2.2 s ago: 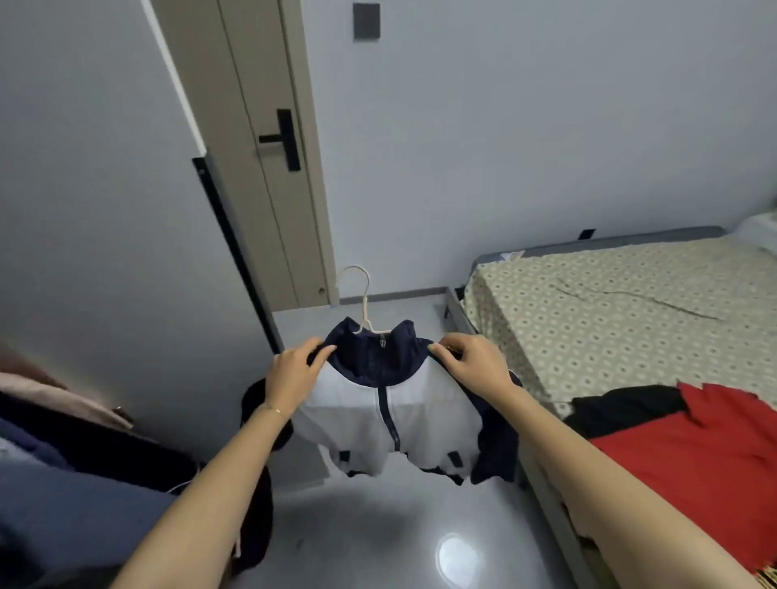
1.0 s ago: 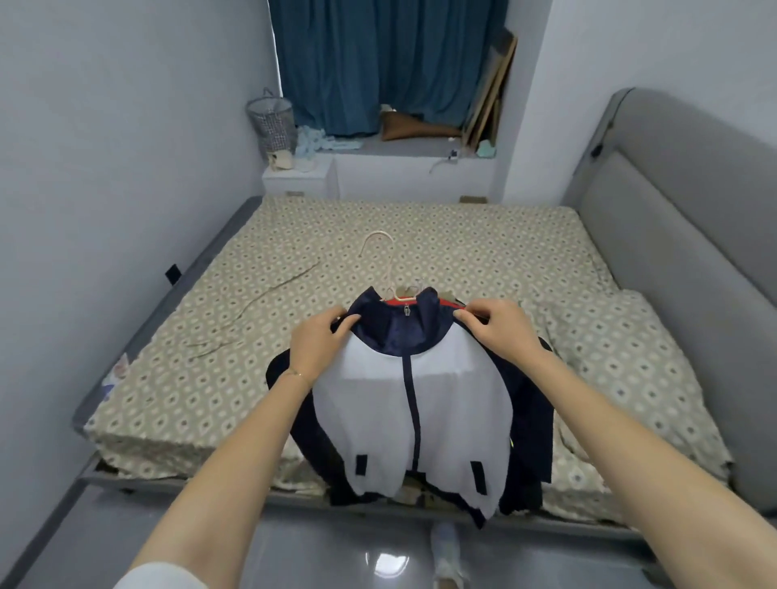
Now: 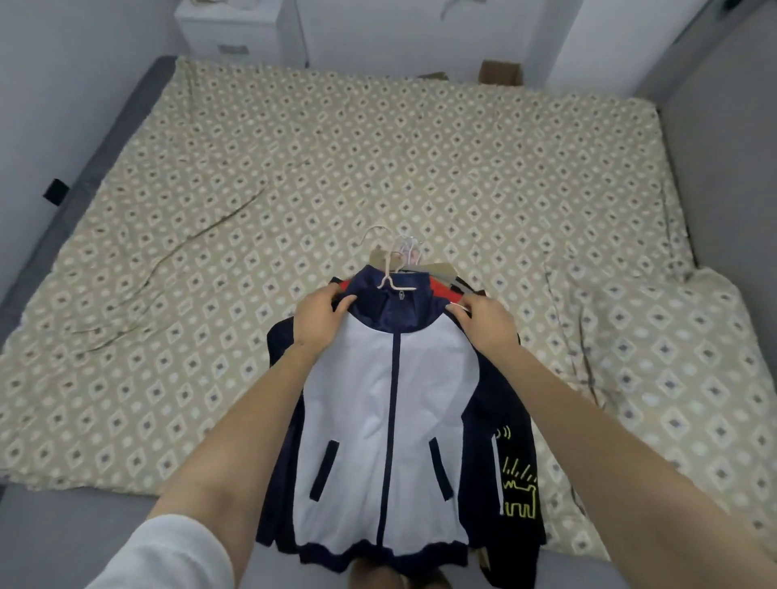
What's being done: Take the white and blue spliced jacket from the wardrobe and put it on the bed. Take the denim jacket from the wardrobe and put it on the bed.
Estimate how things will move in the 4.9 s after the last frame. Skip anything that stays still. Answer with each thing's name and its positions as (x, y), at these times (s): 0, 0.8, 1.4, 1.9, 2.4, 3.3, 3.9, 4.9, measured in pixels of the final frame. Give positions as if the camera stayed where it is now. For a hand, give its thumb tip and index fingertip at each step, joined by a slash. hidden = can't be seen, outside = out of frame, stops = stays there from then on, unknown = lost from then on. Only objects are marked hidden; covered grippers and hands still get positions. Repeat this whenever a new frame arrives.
white and navy zip jacket: (393, 425) (396, 410) (372, 440) stops
left hand: (351, 295)/(344, 301) (354, 299)/(350, 281) (227, 403)/(194, 375) outside unknown
right hand: (450, 303)/(465, 320) (431, 304)/(438, 283) (317, 341)/(315, 298) outside outside unknown

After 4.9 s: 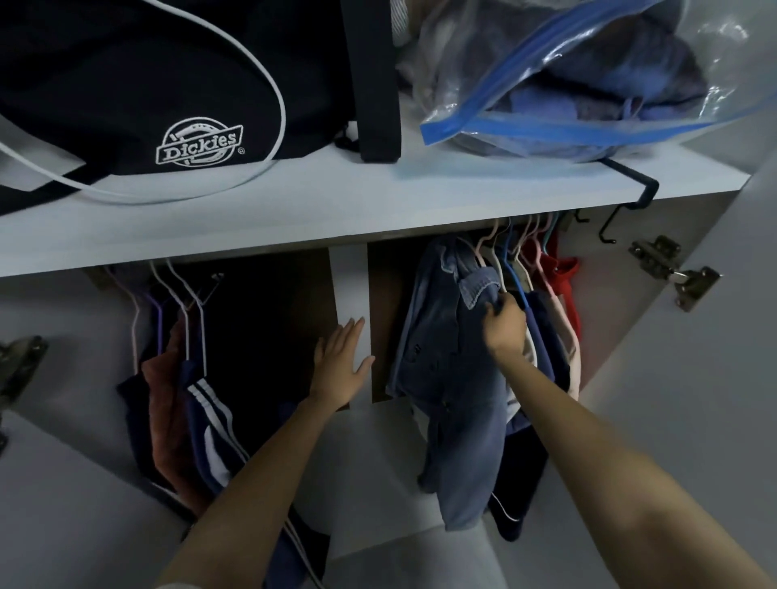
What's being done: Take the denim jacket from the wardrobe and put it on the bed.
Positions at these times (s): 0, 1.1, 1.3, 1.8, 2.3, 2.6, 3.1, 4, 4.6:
blue denim jacket: (459, 370) (457, 376) (455, 375) (461, 379) (476, 427) (515, 486) outside hidden hidden
left hand: (371, 354)/(359, 317) (400, 292)/(391, 262) (400, 287)/(392, 260) (414, 288)/(410, 262) (457, 318)/(463, 314) (509, 374)/(488, 376) outside unknown
right hand: (492, 305)/(493, 305) (508, 299)/(501, 289) (507, 292)/(501, 281) (515, 318)/(511, 306) (580, 389)/(572, 373) (653, 495)/(645, 479) outside unknown

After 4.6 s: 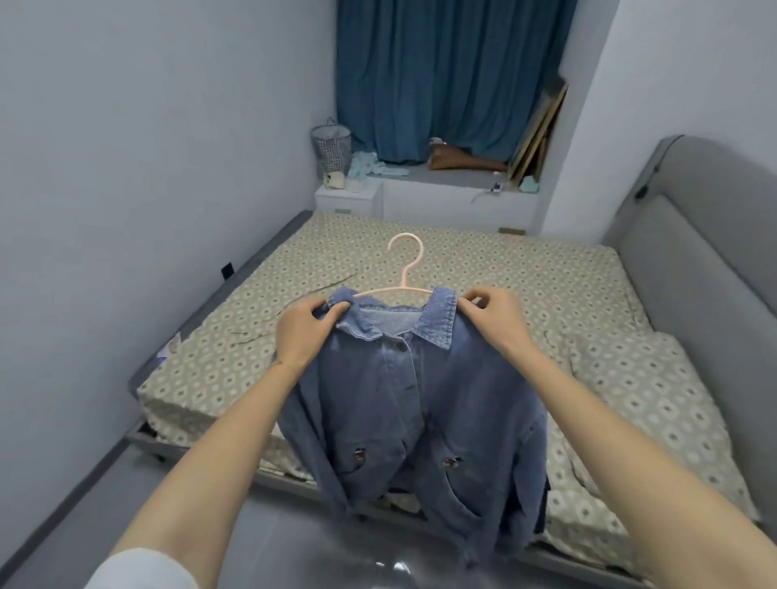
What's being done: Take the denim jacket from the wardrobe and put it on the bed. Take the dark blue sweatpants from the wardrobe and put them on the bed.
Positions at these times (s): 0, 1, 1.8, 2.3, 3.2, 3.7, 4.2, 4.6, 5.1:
blue denim jacket: (413, 419) (454, 330) (448, 351) (448, 338) stops
left hand: (343, 304)/(316, 325) (420, 266)/(407, 273) (417, 299)/(411, 294) (399, 303)/(389, 295) (194, 543)/(131, 557) unknown
right hand: (453, 300)/(459, 311) (485, 269)/(488, 277) (464, 300)/(470, 293) (429, 298)/(429, 286) (224, 454)/(193, 434) outside unknown

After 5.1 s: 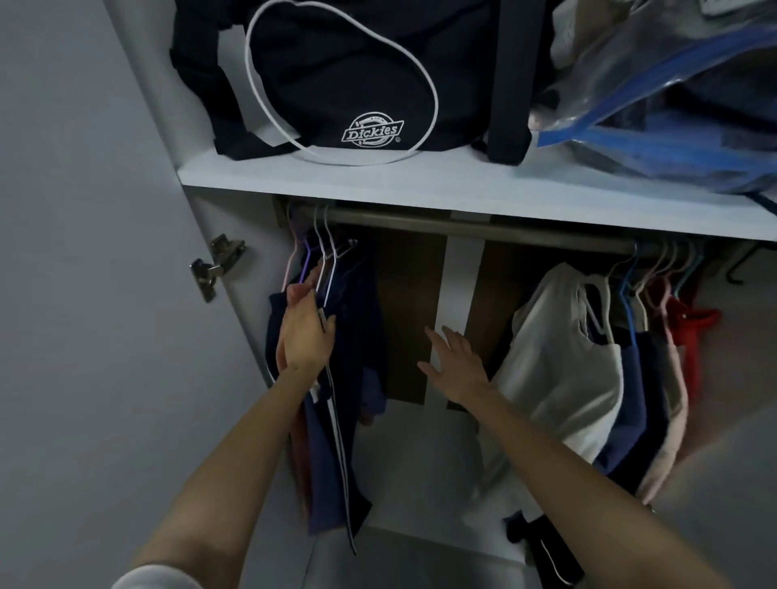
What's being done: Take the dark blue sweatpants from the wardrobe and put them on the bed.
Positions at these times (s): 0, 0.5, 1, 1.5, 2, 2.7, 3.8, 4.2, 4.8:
dark blue striped sweatpants: (346, 364) (352, 367) (359, 367) (378, 375) (410, 426) (520, 539) hidden hidden hidden
left hand: (330, 318)/(324, 285) (337, 295)/(331, 302) (342, 288)/(345, 296) (371, 328)/(374, 333) (404, 352)/(409, 355) (536, 447)/(541, 453) unknown
right hand: (420, 359)/(430, 325) (402, 317)/(412, 286) (410, 313)/(420, 283) (431, 335)/(447, 293) (474, 385)/(500, 393) (603, 553)/(631, 574) unknown

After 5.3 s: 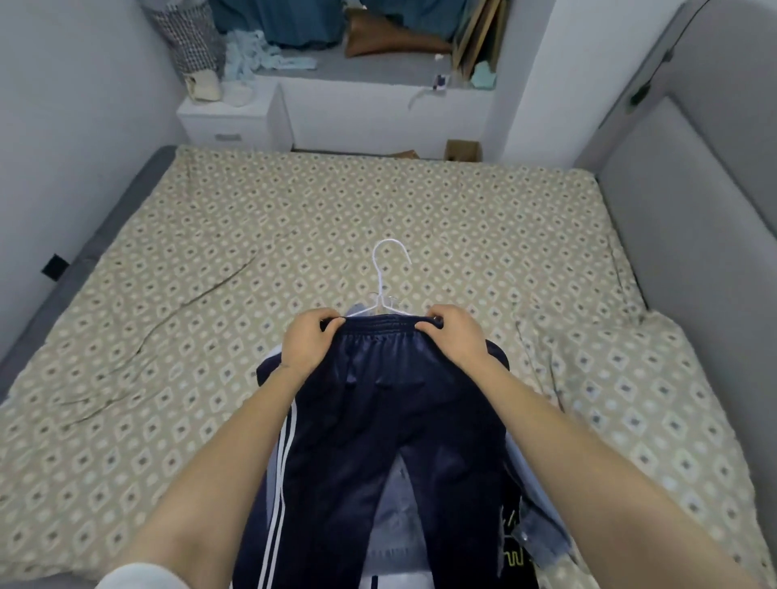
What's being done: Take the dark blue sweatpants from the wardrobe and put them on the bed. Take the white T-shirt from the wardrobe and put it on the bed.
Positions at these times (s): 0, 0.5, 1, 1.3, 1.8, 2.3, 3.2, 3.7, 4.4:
dark blue striped sweatpants: (391, 431) (390, 426) (374, 425) outside stops
left hand: (340, 318)/(344, 325) (341, 331)/(345, 330) (309, 358)/(301, 332) (235, 398)/(206, 370) outside unknown
right hand: (418, 323)/(429, 330) (411, 336)/(411, 336) (379, 339)/(389, 315) (308, 349)/(310, 312) (71, 534)/(47, 474) outside unknown

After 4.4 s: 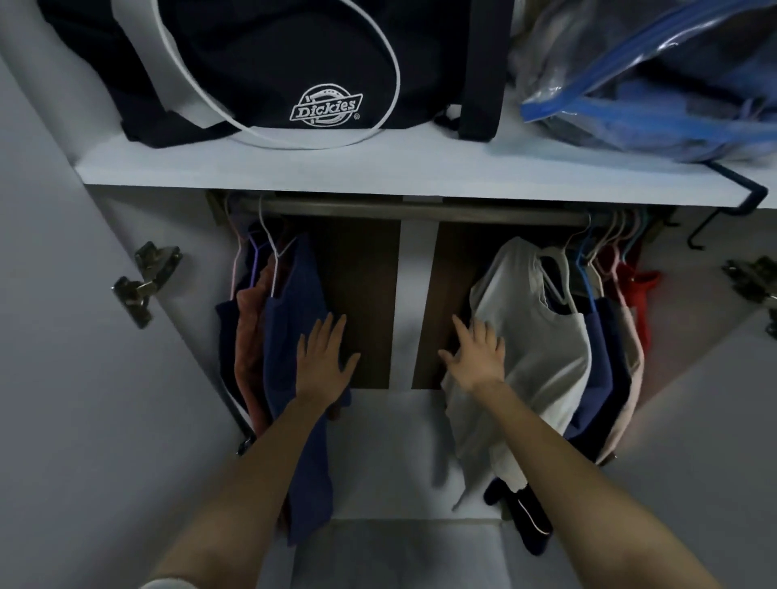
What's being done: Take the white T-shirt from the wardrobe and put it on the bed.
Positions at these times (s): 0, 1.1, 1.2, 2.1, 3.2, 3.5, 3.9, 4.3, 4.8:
white T-shirt: (528, 352) (504, 366) (502, 365) (460, 398) outside outside hidden hidden hidden
left hand: (356, 352)/(340, 318) (390, 312)/(381, 280) (392, 310)/(382, 279) (446, 307)/(444, 294) outside outside unknown
right hand: (443, 348)/(457, 313) (549, 305)/(544, 302) (550, 302)/(544, 301) (518, 345)/(518, 352) outside unknown

